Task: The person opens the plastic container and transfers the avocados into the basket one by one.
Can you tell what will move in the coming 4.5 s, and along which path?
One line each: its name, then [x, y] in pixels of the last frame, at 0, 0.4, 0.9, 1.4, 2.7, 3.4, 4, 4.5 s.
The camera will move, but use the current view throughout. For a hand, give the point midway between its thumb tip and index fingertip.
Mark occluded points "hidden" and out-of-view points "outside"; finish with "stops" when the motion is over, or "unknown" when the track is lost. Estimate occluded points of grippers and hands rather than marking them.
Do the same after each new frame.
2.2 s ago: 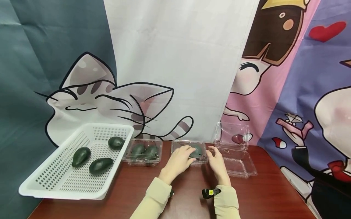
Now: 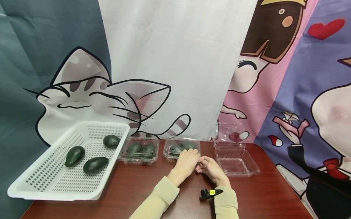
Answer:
left hand: [197, 160] [198, 162] [199, 157] [200, 154] [185, 140] [186, 130] [185, 123] [183, 125]

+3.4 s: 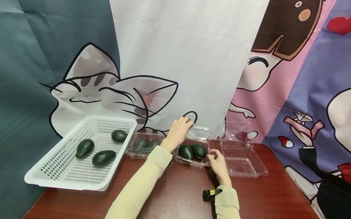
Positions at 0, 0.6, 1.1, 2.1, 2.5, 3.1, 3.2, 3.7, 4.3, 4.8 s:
left hand: [192, 127] [191, 121] [190, 122] [199, 140] [202, 148] [202, 153] [202, 154] [203, 156] [203, 155] [200, 148]

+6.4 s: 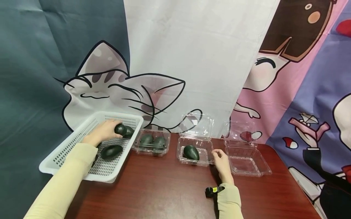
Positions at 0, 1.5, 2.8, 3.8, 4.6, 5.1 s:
dark green avocado: [120, 129] [118, 139] [115, 141] stops
dark green avocado: [191, 153] [191, 153] [191, 153] [192, 153] [198, 153] [198, 147]
left hand: [121, 130] [120, 136] [178, 139] [193, 150] [198, 154] [198, 148]

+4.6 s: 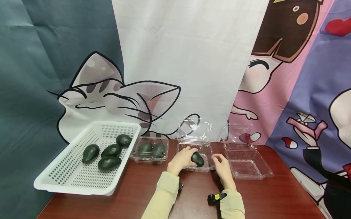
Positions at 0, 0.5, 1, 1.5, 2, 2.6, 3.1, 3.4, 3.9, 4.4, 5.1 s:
dark green avocado: [197, 159] [196, 153] [197, 151] [197, 146] [197, 144] [183, 148] [156, 150] [131, 151] [100, 162] [93, 167] [92, 174]
left hand: [197, 159] [197, 153] [197, 150] [198, 146] [198, 144] [184, 148] [157, 150] [133, 151] [101, 161] [94, 169] [90, 175]

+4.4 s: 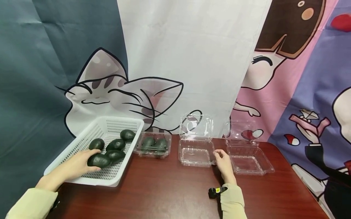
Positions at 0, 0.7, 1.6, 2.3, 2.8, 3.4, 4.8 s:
clear plastic clamshell container: [196, 144] [196, 144] [197, 144] [197, 151] stops
dark green avocado: [99, 161] [98, 166] [95, 168] [92, 170] stops
right hand: [214, 153] [214, 153] [215, 153] [217, 151] [217, 142] [194, 142] [167, 141]

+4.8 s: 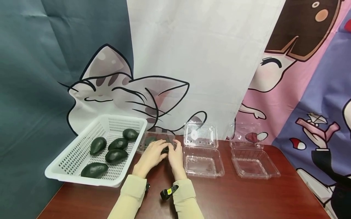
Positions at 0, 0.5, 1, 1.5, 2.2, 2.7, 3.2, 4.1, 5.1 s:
clear plastic clamshell container: [202, 154] [206, 154] [209, 155] [211, 158] stops
clear plastic clamshell container: [156, 144] [157, 144] [156, 143] [157, 143] [160, 144] [159, 147] [160, 149] [162, 148] [164, 147]
left hand: [167, 150] [169, 151] [168, 155] [171, 153] [172, 156] [174, 151] [176, 149] [178, 129] [174, 119]
right hand: [171, 142] [174, 148] [172, 153] [171, 156] [173, 159] [176, 158] [178, 153] [177, 154] [177, 156]

